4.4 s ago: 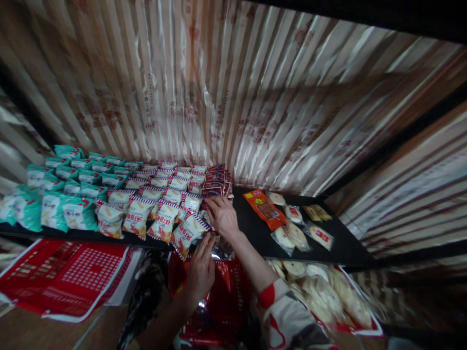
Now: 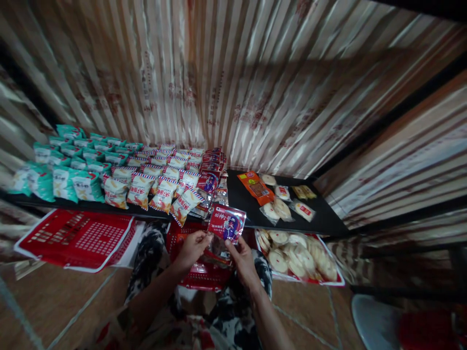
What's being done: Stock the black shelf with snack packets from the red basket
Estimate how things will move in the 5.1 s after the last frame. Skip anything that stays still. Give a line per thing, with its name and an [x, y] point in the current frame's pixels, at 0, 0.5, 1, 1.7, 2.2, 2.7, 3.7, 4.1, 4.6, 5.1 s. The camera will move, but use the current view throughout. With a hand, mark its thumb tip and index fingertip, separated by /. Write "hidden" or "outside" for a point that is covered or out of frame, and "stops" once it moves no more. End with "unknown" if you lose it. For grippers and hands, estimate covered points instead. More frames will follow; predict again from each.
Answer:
red and purple foil snack packet: [223, 234] [233, 209] [242, 166] [226, 160] [213, 164] [212, 165] [209, 169] stops
left hand: [214, 236]/[208, 243] [211, 220]/[214, 216] [212, 215]/[219, 207] [212, 212]/[215, 199] [212, 210]/[213, 196] [213, 210]/[214, 196] [210, 215]/[213, 200] [181, 227]/[184, 213] stops
right hand: [227, 241]/[226, 233] [236, 218]/[235, 214] [245, 169]/[243, 171] [228, 162]/[228, 167] [218, 168]/[217, 168] [217, 171]/[215, 174] [223, 188]/[221, 182] [199, 218]/[195, 210] [187, 215]/[187, 202] [183, 215]/[184, 201]

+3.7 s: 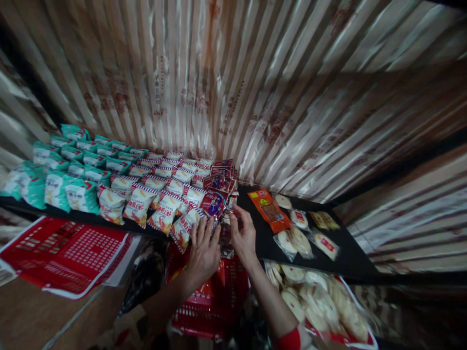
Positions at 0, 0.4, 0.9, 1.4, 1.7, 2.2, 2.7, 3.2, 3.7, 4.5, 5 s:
white snack bag with striped edges: [187, 227] [191, 223] [191, 222] [190, 216] [189, 214] [189, 211] [190, 211] [191, 211] [190, 212] stops
left hand: [216, 245]/[220, 227] [180, 257]/[185, 240] [176, 256]/[182, 239] [177, 254]/[183, 236] [180, 250]/[186, 234] [183, 247]/[189, 231] [181, 247]/[188, 234] [164, 232]/[165, 220] [167, 219]/[157, 203] [164, 216]/[155, 203] [172, 233]/[175, 221]
right hand: [234, 215]/[232, 207] [203, 250]/[199, 238] [188, 243]/[190, 226] [184, 241]/[186, 224] [189, 240]/[188, 222] [191, 236]/[189, 220] [190, 234]/[188, 220] [189, 230]/[187, 220] stops

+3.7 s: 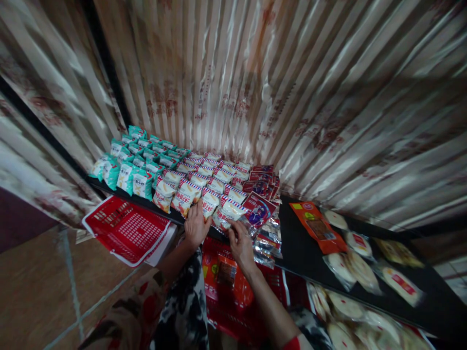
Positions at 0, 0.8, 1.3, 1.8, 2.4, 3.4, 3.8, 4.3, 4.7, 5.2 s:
left hand: [209, 216]/[202, 200] [208, 213]/[200, 199] [214, 230]/[218, 220] [223, 235]/[227, 226] [223, 233]/[227, 222] stops
right hand: [232, 230]/[227, 222] [232, 225]/[225, 221] [232, 228]/[226, 222] [242, 239]/[236, 228] [249, 237]/[246, 232] [256, 227]/[257, 233] [267, 222]/[267, 223] [256, 223]/[266, 218] [253, 223]/[271, 214] [254, 224]/[268, 209]

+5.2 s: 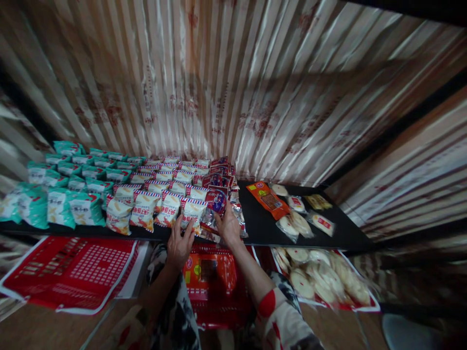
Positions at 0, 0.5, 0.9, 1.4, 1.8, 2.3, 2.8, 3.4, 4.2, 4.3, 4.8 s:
red and purple foil snack packet: [214, 209] [221, 204] [226, 205] [219, 206] [216, 207] stops
left hand: [192, 233]/[193, 221] [193, 233]/[193, 221] [193, 233]/[195, 220] [196, 233]/[197, 220] [196, 233]/[198, 220] [197, 234]/[199, 222] [201, 250]/[209, 238] [203, 252]/[213, 239] [205, 249]/[214, 235] stops
right hand: [218, 215]/[227, 198] [225, 208]/[231, 192] [231, 210]/[240, 198] [227, 212]/[239, 197] [222, 212]/[235, 196] [227, 215]/[238, 201] [243, 237]/[248, 225] [246, 203]/[244, 194] unknown

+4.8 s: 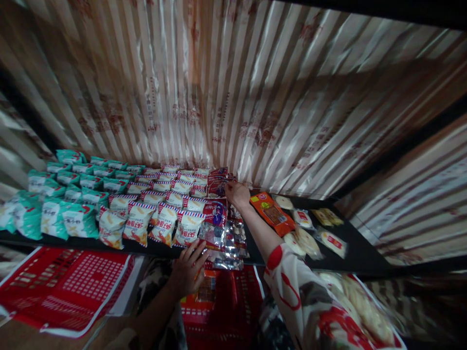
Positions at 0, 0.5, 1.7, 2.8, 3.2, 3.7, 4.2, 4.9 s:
left hand: [199, 268]/[209, 252] [199, 269]/[210, 252] [198, 271]/[208, 253] [203, 283]/[205, 264] [197, 261]/[196, 257] [200, 257]/[202, 261] [204, 256]/[202, 259] [203, 253]/[201, 254]
right hand: [227, 186]/[227, 190] [224, 188]/[223, 187] [257, 231]/[250, 223] [260, 271]/[257, 258] [253, 280]/[249, 266] [247, 279]/[244, 266] [234, 275]/[228, 260] [213, 259]/[204, 245]

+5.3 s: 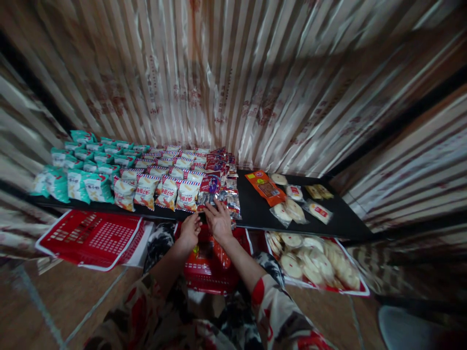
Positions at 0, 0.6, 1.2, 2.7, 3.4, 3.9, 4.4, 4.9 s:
left hand: [198, 213]/[197, 216] [191, 213]/[193, 212] [187, 209]/[185, 209] [206, 200]/[204, 199] [211, 197]/[208, 193] [212, 197]/[209, 192] [213, 198]/[208, 189] [213, 198]/[206, 189]
right hand: [208, 216]/[201, 210] [212, 214]/[205, 207] [212, 211]/[205, 206] [236, 201]/[240, 191] [232, 200]/[233, 191] [228, 199]/[230, 190] [232, 195]/[230, 191] [232, 194]/[230, 189]

